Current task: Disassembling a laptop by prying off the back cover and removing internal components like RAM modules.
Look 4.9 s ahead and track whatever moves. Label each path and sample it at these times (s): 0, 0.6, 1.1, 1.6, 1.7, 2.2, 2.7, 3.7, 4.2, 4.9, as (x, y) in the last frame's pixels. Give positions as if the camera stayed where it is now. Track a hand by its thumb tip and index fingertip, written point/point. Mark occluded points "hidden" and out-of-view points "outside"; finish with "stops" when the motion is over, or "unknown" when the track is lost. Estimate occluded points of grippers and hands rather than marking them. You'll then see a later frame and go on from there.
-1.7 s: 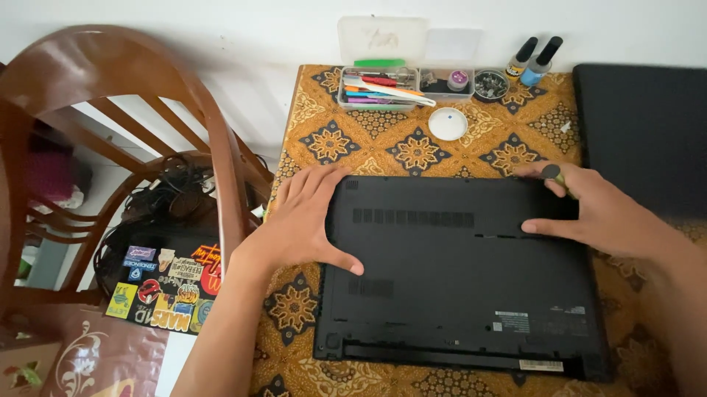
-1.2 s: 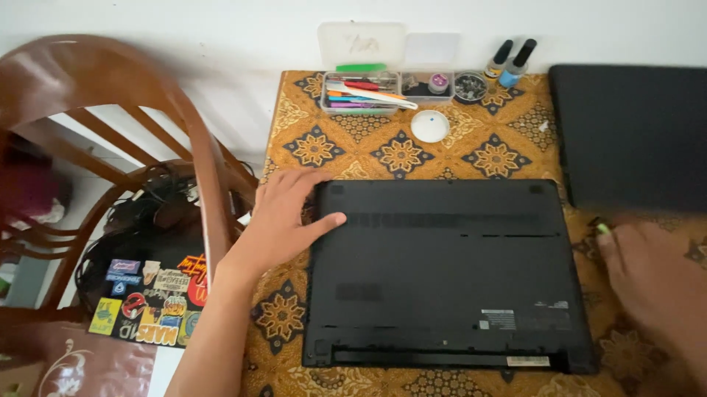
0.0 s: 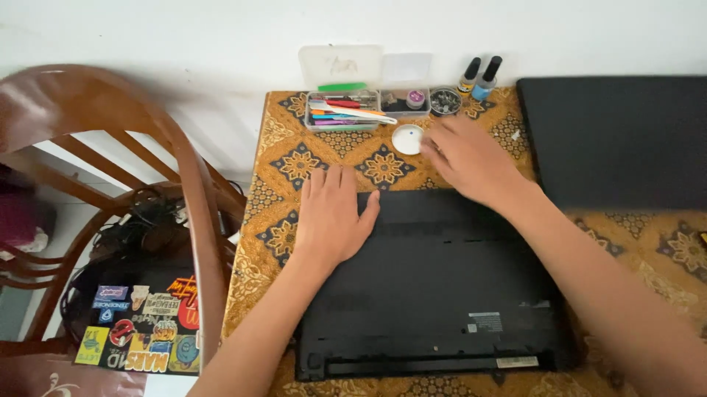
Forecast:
thin orange stick tool: (359, 109) (359, 109) (344, 109) (343, 109) (343, 108) (351, 110) stops
left hand: (378, 196)/(350, 180) (332, 181)/(335, 186) (328, 181)/(335, 184) (334, 185)/(334, 186) stops
right hand: (423, 153)/(434, 152) (372, 111)/(377, 111) (371, 112)/(371, 114) (368, 111)/(370, 115) (370, 110)/(369, 107) (371, 116)/(371, 105) (368, 119)/(367, 103) stops

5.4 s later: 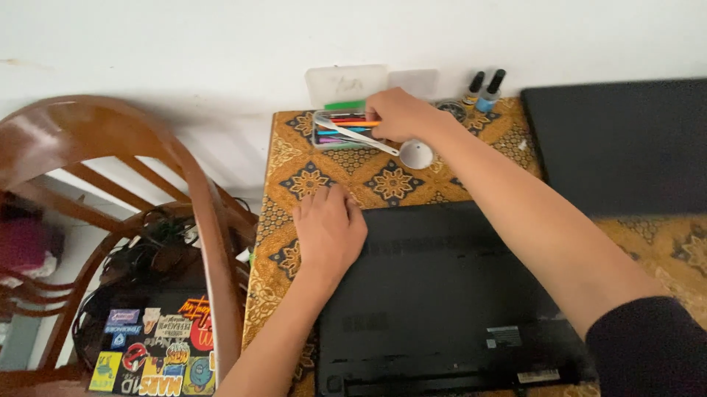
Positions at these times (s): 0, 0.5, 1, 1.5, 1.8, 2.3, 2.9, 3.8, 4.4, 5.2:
metal pry tool with orange tip: hidden (375, 115) (373, 114) (374, 103) (385, 96) (484, 132) (460, 180) (344, 174) (347, 172) (531, 280)
thin orange stick tool: (357, 124) (372, 115) (372, 118) stops
light blue hand tool: (342, 131) (356, 125) (350, 125) stops
left hand: (350, 206)/(346, 206) (349, 206)/(347, 209) (347, 202)/(348, 206) (350, 203)/(349, 207) (349, 203)/(347, 205) (368, 198)/(362, 207) (348, 231)/(325, 211) (350, 247)/(333, 210) (349, 246)/(334, 209) (441, 320)/(432, 246)
right hand: (375, 136)/(372, 126) (377, 130)/(378, 103) (374, 124)/(385, 101) (380, 90)/(379, 81) (397, 79)/(402, 69) (498, 91)/(495, 83) (438, 161)/(437, 139) (336, 160)/(339, 147) (333, 189)/(336, 149) (490, 272)/(504, 265)

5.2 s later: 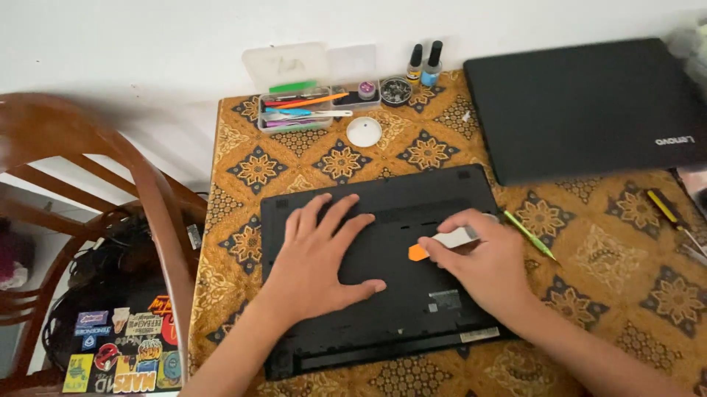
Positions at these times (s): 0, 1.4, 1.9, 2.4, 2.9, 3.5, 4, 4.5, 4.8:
laptop back cover: (356, 251) (356, 250) (358, 249) (358, 239) (361, 230) (355, 178) (326, 125) (365, 185) (370, 206)
metal pry tool with orange tip: (444, 241) (454, 318) (592, 271) (631, 322) stops
left hand: (382, 290)/(373, 220) (384, 332)/(385, 241) (387, 328)/(387, 236) (386, 325)/(386, 232) (369, 310)/(373, 236) (276, 207)/(279, 195) (235, 99)/(219, 86) (279, 153)/(275, 136) (280, 181)/(284, 173)
right hand: (428, 241)/(442, 233) (429, 284)/(440, 275) (563, 247)/(583, 232) (456, 217)/(442, 173) (456, 202)/(442, 169) (464, 144)/(456, 140) (486, 113)/(463, 119) (481, 174)/(470, 169) (481, 195)/(469, 185)

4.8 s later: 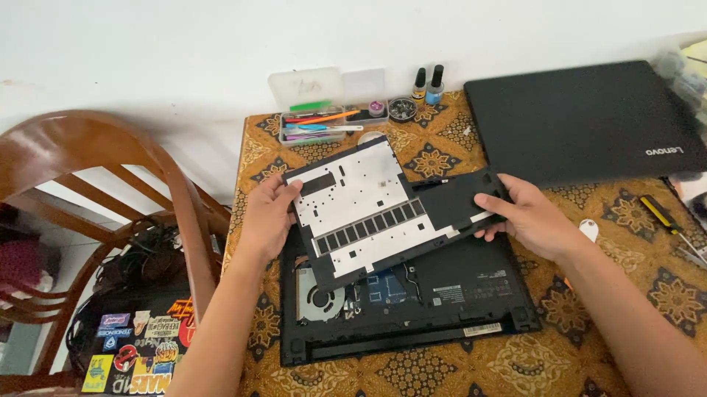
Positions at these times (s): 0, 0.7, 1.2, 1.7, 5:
laptop back cover: (378, 212) (378, 210) (384, 192) (366, 190) (162, 333)
left hand: (297, 188)/(300, 181) (294, 185)/(307, 179) (321, 198)/(315, 168) (298, 202)/(299, 175) (166, 364)/(149, 389)
right hand: (478, 199)/(469, 192) (482, 198)/(472, 195) (490, 192)/(479, 187) (496, 187)/(476, 183) unknown

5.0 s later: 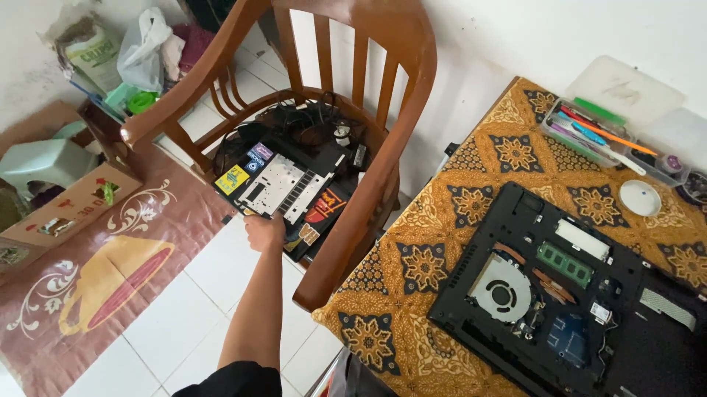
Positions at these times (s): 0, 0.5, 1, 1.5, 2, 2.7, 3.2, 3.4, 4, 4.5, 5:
green screwdriver: hidden hidden hidden hidden outside outside (649, 329) (643, 330) (634, 325) (634, 320) (616, 321)
left hand: (278, 214)/(257, 221) (295, 137)/(280, 141) (590, 238)/(582, 199) (570, 235)/(575, 215) (554, 235)/(567, 232) (555, 239)/(572, 244) (545, 241)/(571, 255) (540, 237)/(559, 257) (538, 237)/(561, 257) (546, 240)/(569, 251) (574, 257)/(575, 252)

